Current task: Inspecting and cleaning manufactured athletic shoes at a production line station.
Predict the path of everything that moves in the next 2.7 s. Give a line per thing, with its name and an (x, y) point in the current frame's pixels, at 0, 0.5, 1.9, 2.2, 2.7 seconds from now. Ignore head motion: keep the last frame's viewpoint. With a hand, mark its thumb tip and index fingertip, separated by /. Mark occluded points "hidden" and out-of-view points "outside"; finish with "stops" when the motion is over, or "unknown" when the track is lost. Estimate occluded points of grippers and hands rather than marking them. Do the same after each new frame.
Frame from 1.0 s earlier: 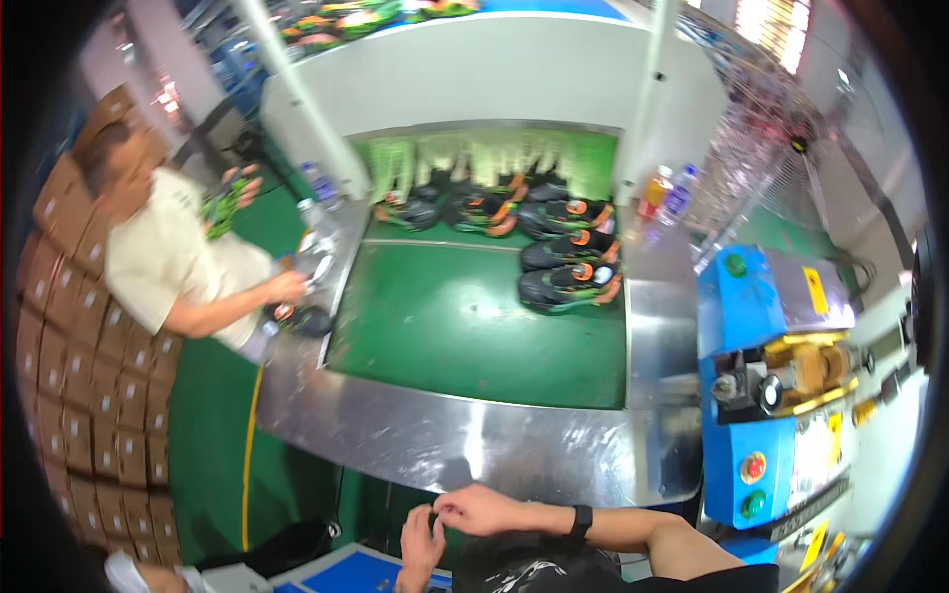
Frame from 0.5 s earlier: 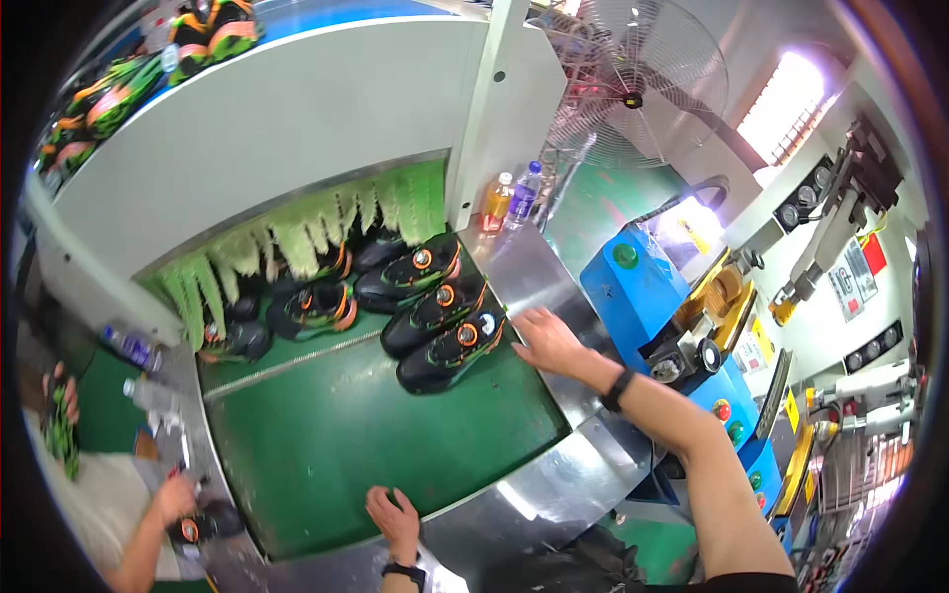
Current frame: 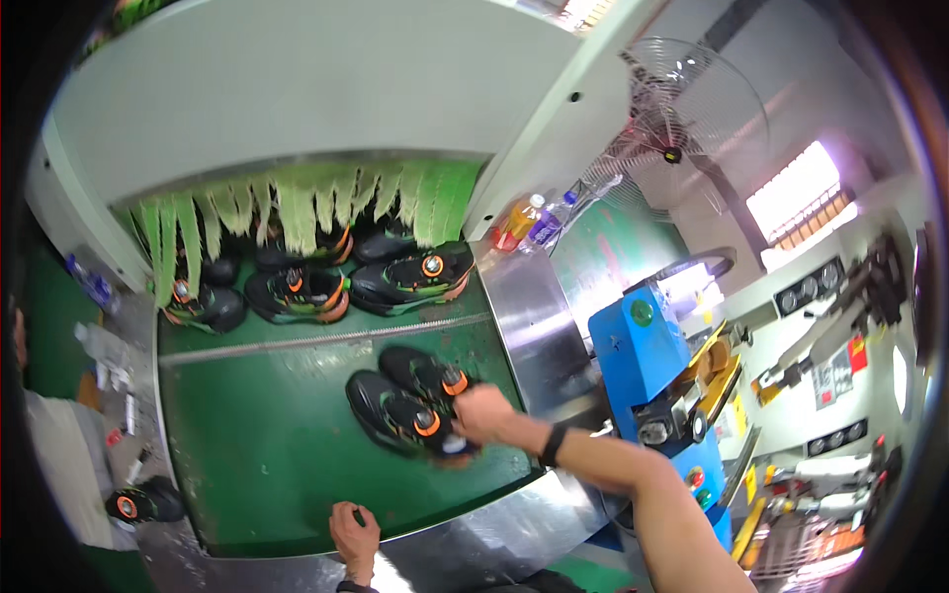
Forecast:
black athletic shoe with green and orange accents: (403, 420) (488, 523) (508, 538) (485, 512) (493, 578)
black athletic shoe with green and orange accents: (430, 381) (533, 508) stops
left hand: (360, 511)/(355, 510) (382, 496)/(366, 460) (414, 570)/(404, 564) (435, 582)/(431, 575) outside/(452, 562)
right hand: (461, 424)/(473, 417) (503, 551)/(508, 546) (512, 589)/(505, 572) (478, 568)/(489, 556) outside

